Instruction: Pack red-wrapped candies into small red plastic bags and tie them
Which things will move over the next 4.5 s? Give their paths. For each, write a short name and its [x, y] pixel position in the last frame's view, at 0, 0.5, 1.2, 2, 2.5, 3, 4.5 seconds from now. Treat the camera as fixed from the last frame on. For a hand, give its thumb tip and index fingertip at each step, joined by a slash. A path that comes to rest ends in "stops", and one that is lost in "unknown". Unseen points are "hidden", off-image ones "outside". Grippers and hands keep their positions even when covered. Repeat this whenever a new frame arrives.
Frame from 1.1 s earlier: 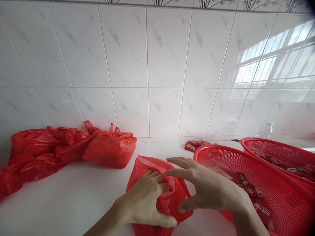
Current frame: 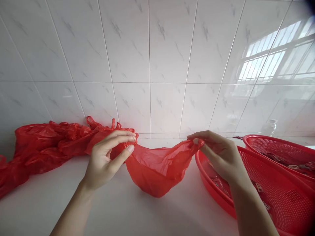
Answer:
small red plastic bag with candies: [157, 172] [156, 195] [160, 205] [147, 198] [151, 183] [153, 173] [160, 171]
left hand: [134, 149]/[137, 142] [133, 156]/[138, 144] [165, 172]/[166, 155] [140, 146]/[145, 144] [130, 141]/[133, 131] [133, 149]/[139, 136] [150, 167]/[146, 175]
right hand: [195, 142]/[189, 140] [197, 142]/[194, 141] [171, 166]/[163, 152] [147, 189]/[154, 151] [170, 145]/[171, 158] [176, 146]/[174, 146] [177, 148]/[186, 156]

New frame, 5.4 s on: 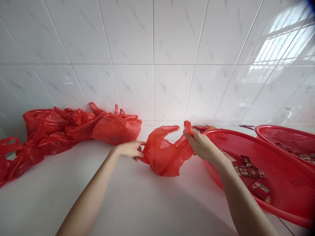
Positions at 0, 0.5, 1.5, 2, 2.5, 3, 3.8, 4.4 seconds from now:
small red plastic bag with candies: [166, 156] [167, 159] [167, 167] [168, 180] [154, 176] [160, 177] [162, 170] [162, 172]
left hand: [146, 156]/[151, 148] [157, 136]/[152, 123] [142, 126]/[138, 137] [166, 147]/[163, 142] [146, 128]/[146, 127] [135, 129]/[144, 129] [146, 133]/[150, 119] [155, 138]/[158, 128]

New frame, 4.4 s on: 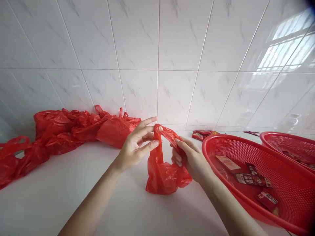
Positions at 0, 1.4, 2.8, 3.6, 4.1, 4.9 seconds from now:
small red plastic bag with candies: [165, 176] [162, 180] [158, 173] [155, 164] [162, 177] [161, 181]
left hand: [158, 142]/[162, 132] [165, 147]/[167, 154] [160, 140]/[157, 145] [152, 138]/[156, 135] [168, 142]/[163, 152] [160, 135]/[155, 145]
right hand: [176, 138]/[176, 149] [167, 161]/[166, 162] [172, 151]/[166, 152] [183, 141]/[181, 148] [175, 145]/[173, 134] [157, 178]/[169, 171]

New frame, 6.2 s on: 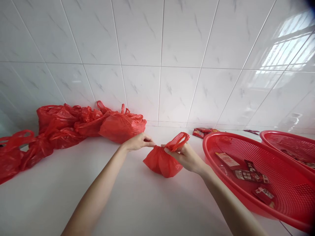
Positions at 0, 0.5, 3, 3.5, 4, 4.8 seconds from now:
small red plastic bag with candies: [163, 161] [166, 172] [51, 151] stops
red bag stuffed with plastic bags: [122, 127] [122, 127] [122, 127] [124, 133] [122, 134] [117, 137]
left hand: [157, 145]/[156, 148] [168, 144]/[169, 140] [131, 114]/[131, 111] [127, 121]/[122, 119] unknown
right hand: [167, 149]/[167, 157] [163, 155]/[162, 156] unknown

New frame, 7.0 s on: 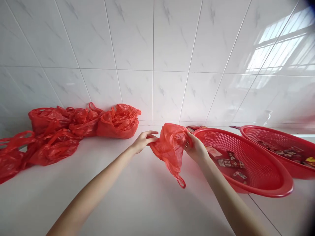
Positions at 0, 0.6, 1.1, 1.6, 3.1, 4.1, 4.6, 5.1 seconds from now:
empty red plastic bag: [171, 146] [161, 171] [162, 172] [159, 159] [166, 160] [164, 157] [162, 161] [160, 170]
left hand: [156, 138]/[156, 132] [149, 141]/[149, 139] [145, 154]/[148, 147] [152, 159]/[152, 154] [157, 155]/[161, 155] [143, 163]/[150, 155] [146, 157]/[147, 155] [137, 178]/[147, 164]
right hand: [187, 132]/[186, 132] [187, 147]/[175, 154] [178, 151]/[178, 151] [170, 162]/[169, 151] [171, 162]/[168, 153] [171, 160]/[176, 165] [178, 169]/[178, 171] [175, 180]/[179, 173]

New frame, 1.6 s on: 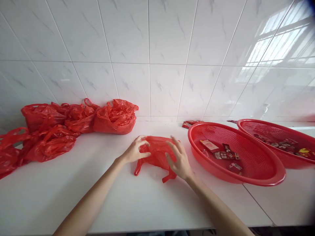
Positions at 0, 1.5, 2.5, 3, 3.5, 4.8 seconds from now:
empty red plastic bag: [157, 153] [163, 153] [161, 151] [160, 155] [157, 163] [159, 162]
left hand: [149, 153]/[149, 148] [154, 149]/[158, 149] [140, 157]/[148, 150] [143, 152]/[145, 150] [135, 171]/[145, 158] [147, 170]/[155, 157]
right hand: [167, 155]/[166, 144] [168, 156]/[165, 147] [168, 153]/[173, 159] [175, 162]/[175, 164] [172, 172]/[176, 166] [170, 162]/[169, 163]

